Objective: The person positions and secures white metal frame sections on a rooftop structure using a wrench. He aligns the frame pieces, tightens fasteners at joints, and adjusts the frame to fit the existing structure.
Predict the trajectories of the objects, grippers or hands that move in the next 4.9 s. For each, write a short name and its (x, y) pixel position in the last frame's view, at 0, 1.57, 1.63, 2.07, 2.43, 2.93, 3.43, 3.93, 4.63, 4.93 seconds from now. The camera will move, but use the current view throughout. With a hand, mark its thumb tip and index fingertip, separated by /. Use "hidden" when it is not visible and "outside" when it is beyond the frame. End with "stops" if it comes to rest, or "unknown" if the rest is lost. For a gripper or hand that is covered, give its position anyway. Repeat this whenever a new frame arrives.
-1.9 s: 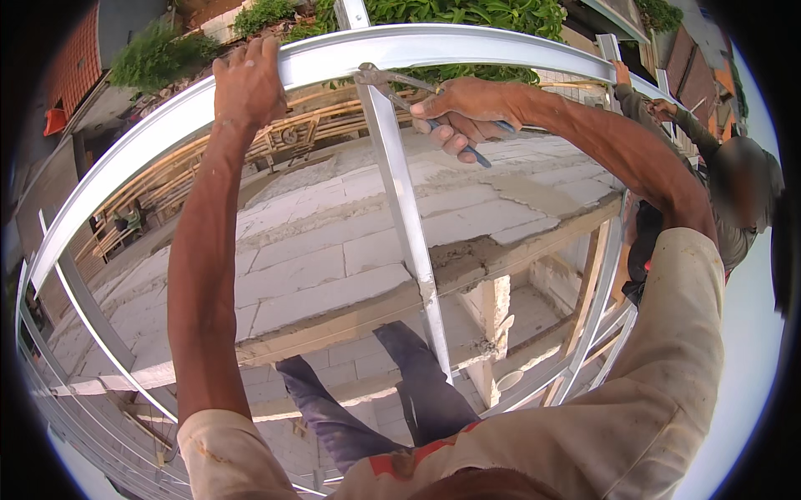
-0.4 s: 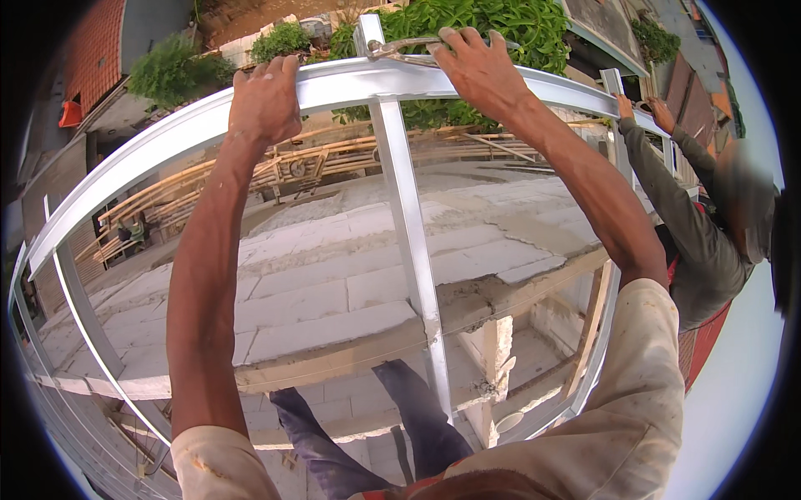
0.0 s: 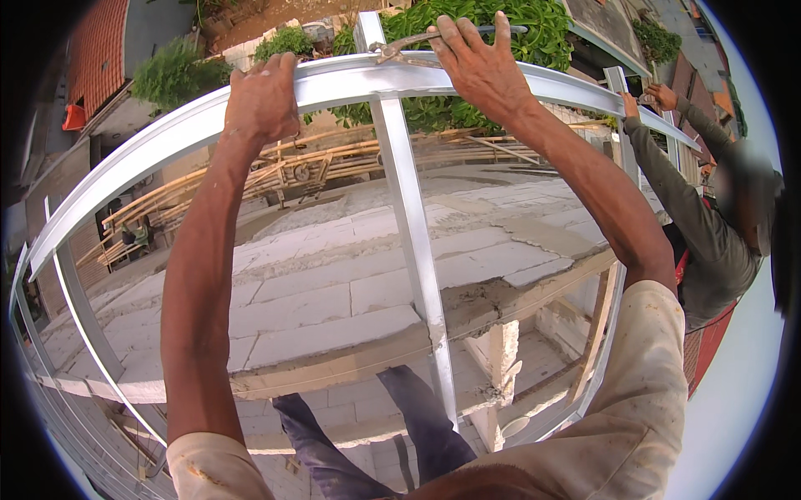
metal pincers with blue handles: (433, 46) (429, 36) (435, 36) (447, 44) (445, 37) (429, 23) (457, 51) (459, 53) (436, 24) (457, 39)
right hand: (458, 60)/(437, 36) (461, 34)/(434, 20) (462, 38)/(440, 23) (466, 57)/(463, 37) (468, 30)/(465, 23) (450, 16)/(446, 12) (478, 58)/(477, 48) (490, 55)/(479, 42) (450, 13)/(454, 16) (479, 38)/(470, 29)

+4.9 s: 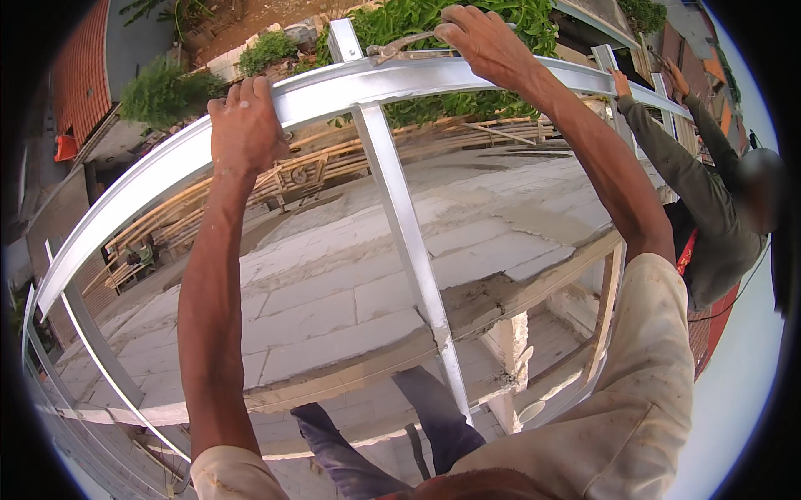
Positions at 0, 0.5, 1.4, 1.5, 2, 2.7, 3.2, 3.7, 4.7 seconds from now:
metal pincers with blue handles: (431, 44) (446, 56) (432, 34) (433, 36) (436, 45) (402, 54) (402, 54) (391, 55) (379, 27)
right hand: (454, 39)/(443, 31) (473, 62)/(462, 46) (457, 27)/(448, 17) (454, 28)/(443, 19) (465, 42)/(454, 28) (427, 58)/(415, 36) (426, 57)/(417, 42) (428, 55)/(408, 33) (417, 3)/outside

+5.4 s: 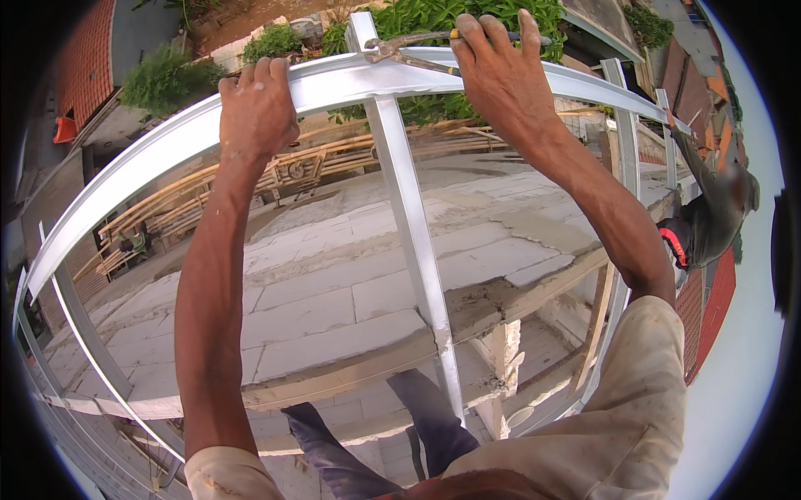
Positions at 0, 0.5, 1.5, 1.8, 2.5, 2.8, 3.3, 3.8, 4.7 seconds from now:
metal pincers with blue handles: (437, 50) (455, 65) (442, 39) (430, 22) (446, 38) (445, 39) (431, 42) (415, 17) (467, 49)
right hand: (479, 60)/(473, 47) (492, 108)/(465, 82) (474, 42)/(472, 33) (459, 10)/(455, 7) (479, 39)/(468, 28) (470, 46)/(463, 29) (460, 43)/(460, 34) (431, 4)/(425, 2) (489, 63)/(485, 42)

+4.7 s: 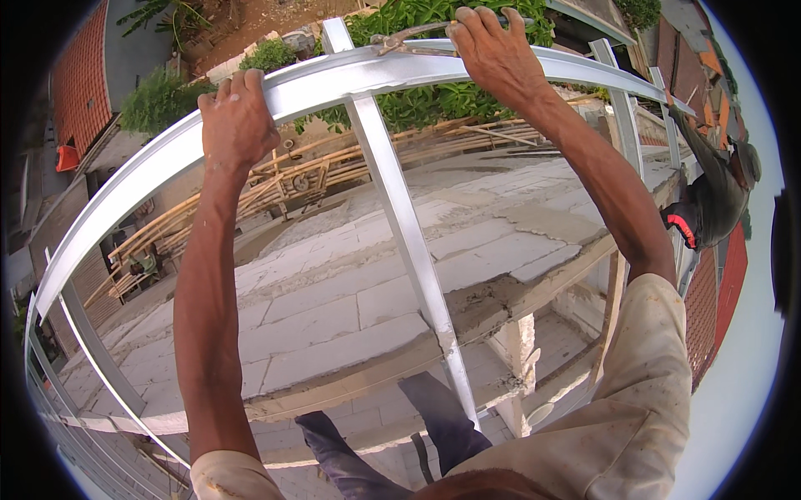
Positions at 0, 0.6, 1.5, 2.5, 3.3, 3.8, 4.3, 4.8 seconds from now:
metal pincers with blue handles: (438, 39) (437, 44) (396, 12) (436, 265) (409, 280) (398, 283) (410, 304) (421, 276)
left hand: (253, 125)/(253, 81) (261, 118)/(256, 82) (256, 127)/(253, 87) (264, 125)/(266, 79) (256, 125)/(256, 73) (245, 130)/(234, 87) (234, 159)/(217, 119) (248, 117)/(244, 71)
right hand: (464, 50)/(456, 29) (466, 44)/(450, 25) outside (451, 276)/(460, 252) (425, 281)/(435, 271) (418, 287)/(430, 273) (413, 323)/(427, 306) (422, 281)/(437, 259)

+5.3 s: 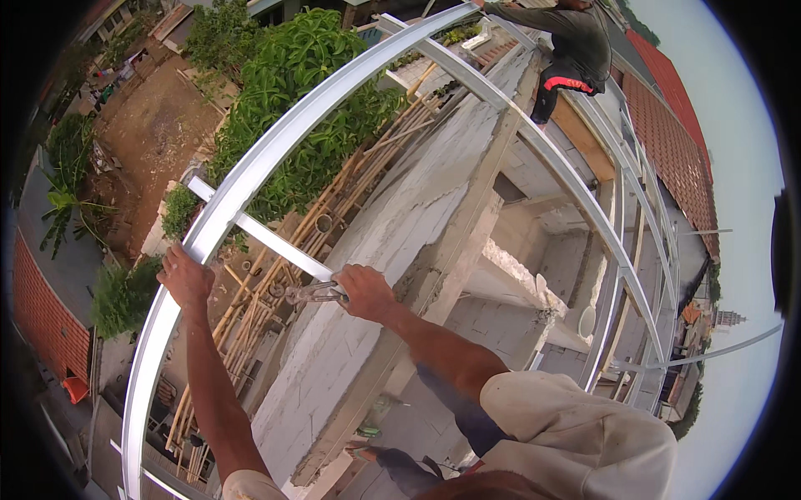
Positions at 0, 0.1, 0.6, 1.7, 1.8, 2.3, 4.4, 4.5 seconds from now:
metal pincers with blue handles: (322, 294) (323, 290) (335, 285) stops

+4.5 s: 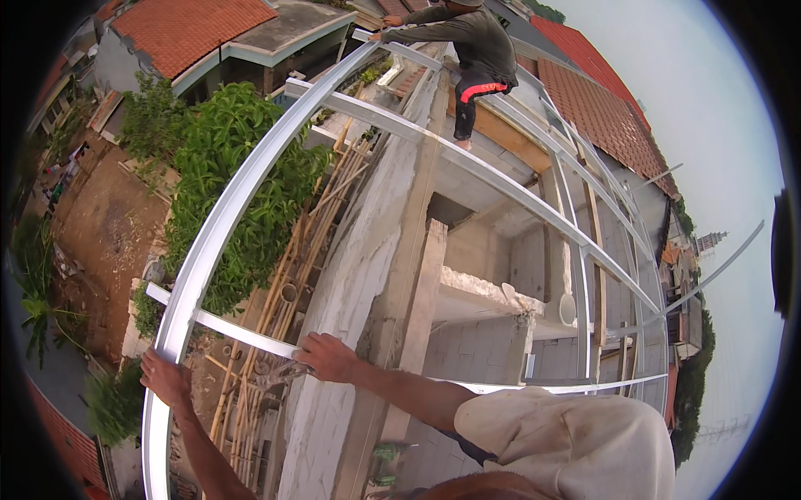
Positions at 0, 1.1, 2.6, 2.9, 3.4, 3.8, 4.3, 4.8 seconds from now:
metal pincers with blue handles: (294, 370) (293, 367) (291, 368) (292, 367) (297, 397) (301, 394) (289, 391) (296, 368)
left hand: (170, 369)/(151, 351) (172, 369)/(155, 352) (172, 371)/(149, 352) (177, 374)/(154, 355) (179, 401)/(158, 394) (182, 398)/(160, 391) (173, 394)/(153, 384) (171, 372)/(151, 354)
right hand: (309, 368)/(298, 354) (306, 368)/(298, 348) (303, 372)/(294, 351) (308, 369)/(300, 349) (308, 401)/(293, 388) (314, 400)/(300, 385) (301, 394)/(286, 379) (304, 372)/(294, 352)

